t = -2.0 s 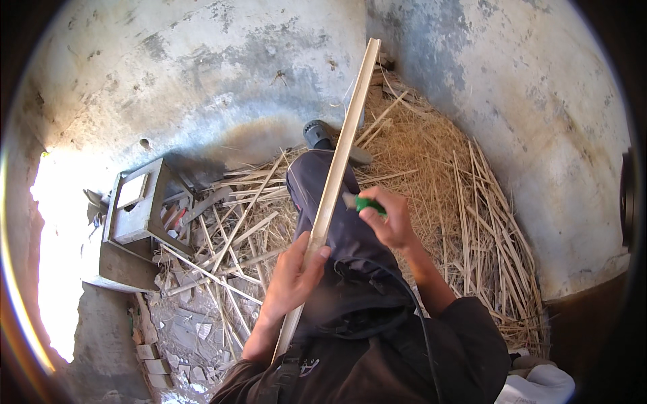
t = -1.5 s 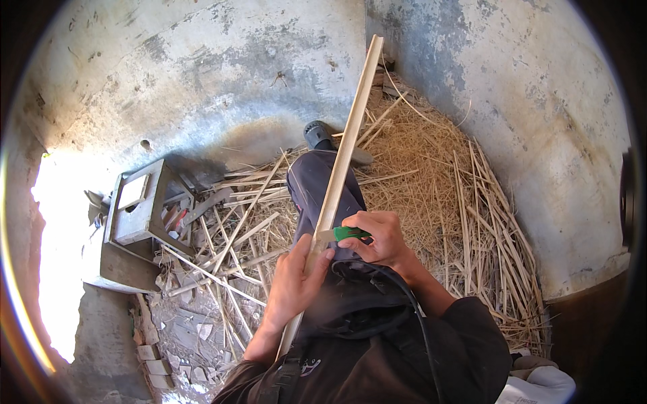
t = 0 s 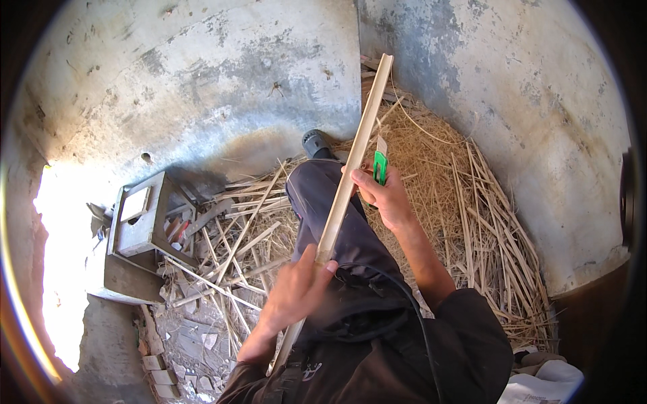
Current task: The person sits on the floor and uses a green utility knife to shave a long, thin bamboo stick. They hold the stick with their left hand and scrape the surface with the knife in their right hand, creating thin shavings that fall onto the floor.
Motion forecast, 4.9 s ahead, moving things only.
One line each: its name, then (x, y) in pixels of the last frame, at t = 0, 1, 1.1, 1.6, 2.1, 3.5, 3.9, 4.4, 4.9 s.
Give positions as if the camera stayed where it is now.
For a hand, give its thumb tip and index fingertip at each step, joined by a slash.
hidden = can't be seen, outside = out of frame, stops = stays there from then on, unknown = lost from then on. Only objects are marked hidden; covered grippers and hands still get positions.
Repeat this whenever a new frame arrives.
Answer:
long split bamboo stick: (337, 216) (324, 227) (325, 227) (329, 237) (332, 244) (335, 222) (332, 222) (326, 222) (325, 220)
green utility knife: (380, 165) (349, 223) (349, 223) (369, 189) (388, 140) (385, 167) (381, 174) (350, 222) (346, 227)
left hand: (330, 262)/(320, 259) (324, 254)/(325, 271) (323, 256)/(325, 272) (325, 267)/(326, 283) (329, 275)/(329, 290) (326, 252)/(336, 269) (320, 250)/(334, 275) (322, 250)/(323, 273) (318, 256)/(318, 276)
right hand: (353, 173)/(345, 174) (337, 233)/(341, 216) (338, 234)/(342, 217) (356, 196)/(362, 188) (377, 139)/(377, 140) (355, 171)/(346, 166) (360, 180)/(350, 173) (346, 228)/(351, 217) (341, 235)/(345, 223)

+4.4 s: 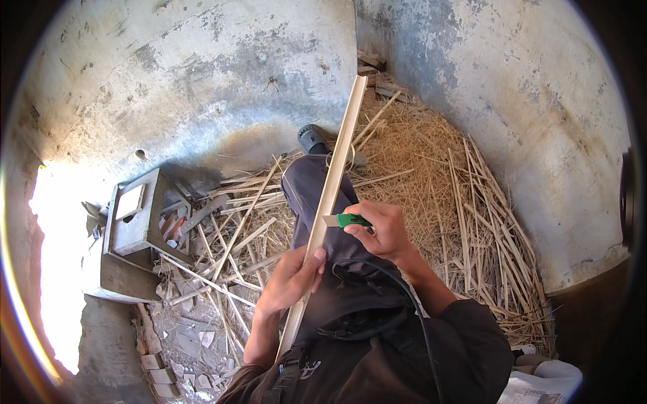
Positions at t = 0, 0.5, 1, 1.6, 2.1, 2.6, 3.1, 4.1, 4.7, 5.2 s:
long split bamboo stick: (322, 220) (322, 218) (321, 218) (324, 223) (335, 230) (331, 230) (326, 225) (334, 232) (300, 247) (306, 260)
green utility knife: (347, 220) (344, 225) (342, 223) (352, 198) (387, 135) (383, 116) (410, 122) (413, 106) (386, 127) (377, 173)
left hand: (319, 249)/(320, 272) (315, 255)/(315, 275) (315, 252)/(312, 275) (324, 254)/(317, 277) (335, 267)/(323, 287) (332, 264)/(321, 287) (334, 267)/(323, 286) (339, 274)/(326, 277) (315, 228)/(323, 227) (318, 243)/(327, 259)
right hand: (343, 226)/(348, 214) (338, 233)/(342, 220) (336, 232)/(342, 217) (348, 201)/(354, 190) (383, 136)/(382, 133) (381, 118)/(378, 121) (398, 121)/(390, 123) (389, 107)/(384, 100) (357, 142)/(350, 126) (350, 174)/(347, 151)

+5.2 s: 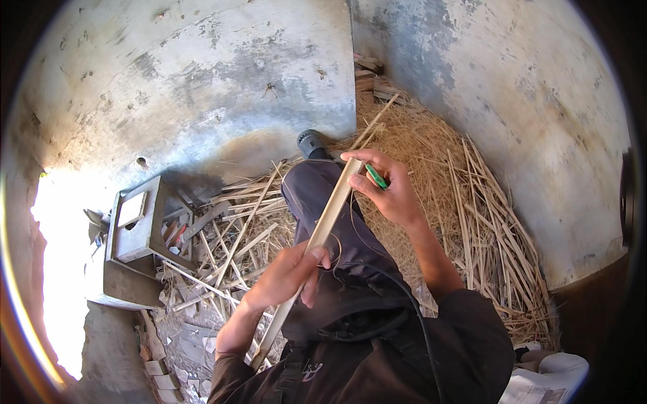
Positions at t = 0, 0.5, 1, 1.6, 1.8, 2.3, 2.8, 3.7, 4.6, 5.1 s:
long split bamboo stick: (307, 263) (309, 263) (317, 265) (320, 271) (320, 271) (321, 270) (321, 270) (320, 268) (318, 271) (291, 235)
green utility knife: (375, 176) (365, 174) (359, 191) (371, 169) (405, 154) (374, 196) (377, 198) (364, 200) (400, 166) (395, 172)
left hand: (319, 246)/(328, 262) (316, 237)/(331, 249) (319, 248)/(331, 266) (329, 265)/(336, 283) (323, 264)/(331, 283) (324, 262)/(331, 281) (325, 264)/(332, 281) (324, 263)/(332, 281) (320, 268)/(328, 284) (315, 207)/(315, 225)
right hand: (349, 177)/(345, 155) (347, 178)/(342, 158) (351, 197)/(354, 186) (371, 172)/(370, 170) (405, 152)/(399, 157) (368, 204)/(363, 190) (369, 206)/(369, 198) (355, 206)/(358, 198) (401, 162)/(396, 170) (382, 168)/(363, 166)

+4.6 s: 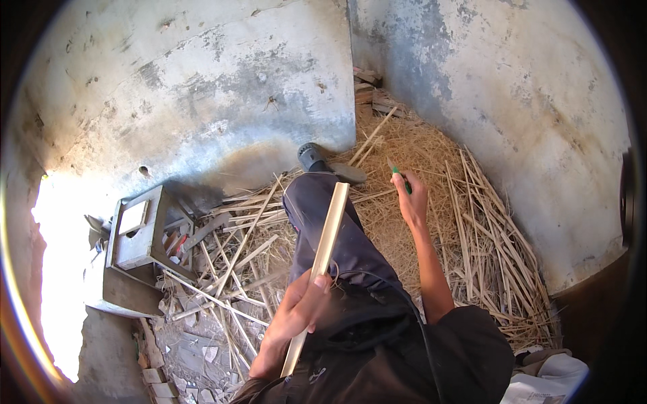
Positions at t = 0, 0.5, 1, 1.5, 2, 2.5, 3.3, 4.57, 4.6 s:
long split bamboo stick: (318, 277) (292, 242) (349, 211) (356, 205) (372, 213) (366, 182) (360, 171) (353, 203) (353, 203)
green utility knife: (397, 175) (393, 180) (429, 127) (454, 139) (426, 163) (381, 192) (360, 217) (393, 180) (398, 176)
left hand: (321, 274)/(328, 290) (315, 214)/(315, 232) (315, 220)/(319, 209) (303, 251)/(309, 268) (327, 257)/(337, 270) (319, 251)/(330, 267) (307, 258)/(320, 272) (306, 278)/(307, 287) (306, 279)/(307, 288)
right hand: (398, 171)/(393, 179) (380, 177)/(361, 175) (406, 123)/(397, 133) (456, 119)/(439, 114) (405, 152)/(399, 141) (382, 195)/(376, 188) (353, 224)/(360, 209) (387, 185)/(393, 176) (390, 182)/(396, 174)

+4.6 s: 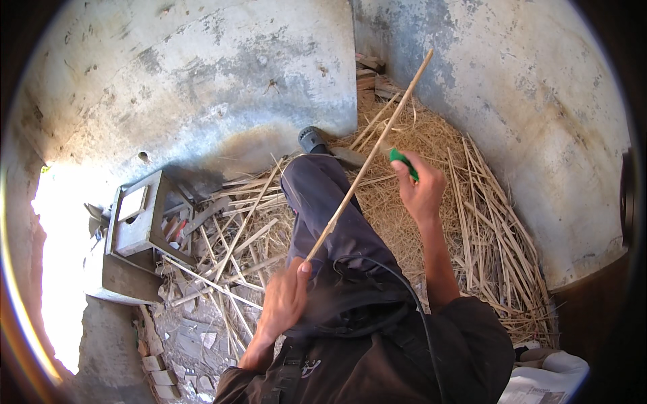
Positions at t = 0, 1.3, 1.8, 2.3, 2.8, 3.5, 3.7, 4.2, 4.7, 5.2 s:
long split bamboo stick: (354, 186) (355, 178) (370, 176) (365, 166) (364, 161) (358, 160) (359, 159) (345, 180) (364, 168) (360, 168)
green utility knife: (399, 160) (423, 151) (408, 155) (378, 178) (352, 212) (349, 211) (350, 210) (393, 176) (354, 214) (352, 212)
left hand: (305, 263)/(306, 273) (302, 256)/(305, 271) (320, 241)/(314, 233) (323, 231)/(318, 233) (323, 236)/(322, 234) (318, 239)/(317, 237) (319, 240)/(316, 237) (308, 251)/(306, 255) (323, 240)/(312, 241) (322, 241)/(309, 243)
right hand: (391, 165)/(398, 157) (414, 146)/(398, 145) (384, 154)/(374, 145) (370, 184)/(370, 173) (344, 219)/(352, 204) (343, 220)/(351, 199) (348, 212)/(357, 193) (388, 178)/(391, 171) (343, 224)/(352, 208) (342, 220)/(357, 204)

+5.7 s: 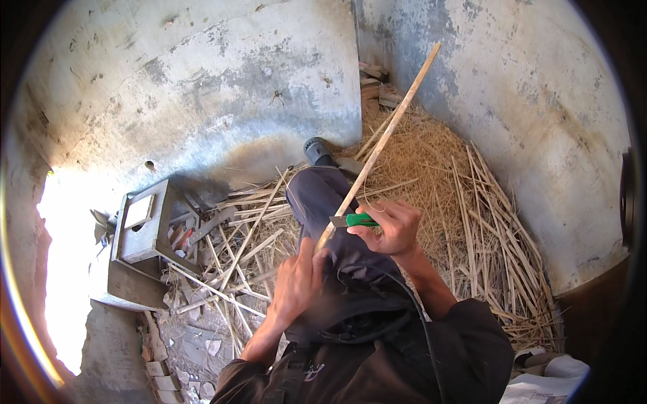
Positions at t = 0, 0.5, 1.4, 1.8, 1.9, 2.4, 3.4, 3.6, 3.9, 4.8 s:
long split bamboo stick: (362, 177) (360, 172) (347, 202) (340, 202) (340, 202) (317, 209) (363, 143) (365, 139) (369, 134) (349, 113)
green utility knife: (355, 220) (355, 213) (406, 146) (406, 125) (408, 116) (452, 109) (388, 166) (390, 161) (393, 162) (357, 154)
left hand: (325, 251)/(313, 253) (321, 248)/(310, 250) (311, 268)/(304, 271) (307, 268)/(300, 271) (306, 268)/(300, 270) (294, 267)/(290, 273) (319, 208)/(330, 233) (320, 207)/(332, 232) (322, 203)/(335, 228) (324, 165)/(335, 188)
right hand: (345, 230)/(364, 211) (345, 224)/(368, 208) (398, 149)/(407, 149) (400, 126)/(406, 128) (402, 118)/(408, 122) (449, 103)/(445, 117) (359, 169)/(356, 165) (359, 166)/(357, 161) (363, 166)/(362, 158) (349, 160)/(352, 150)

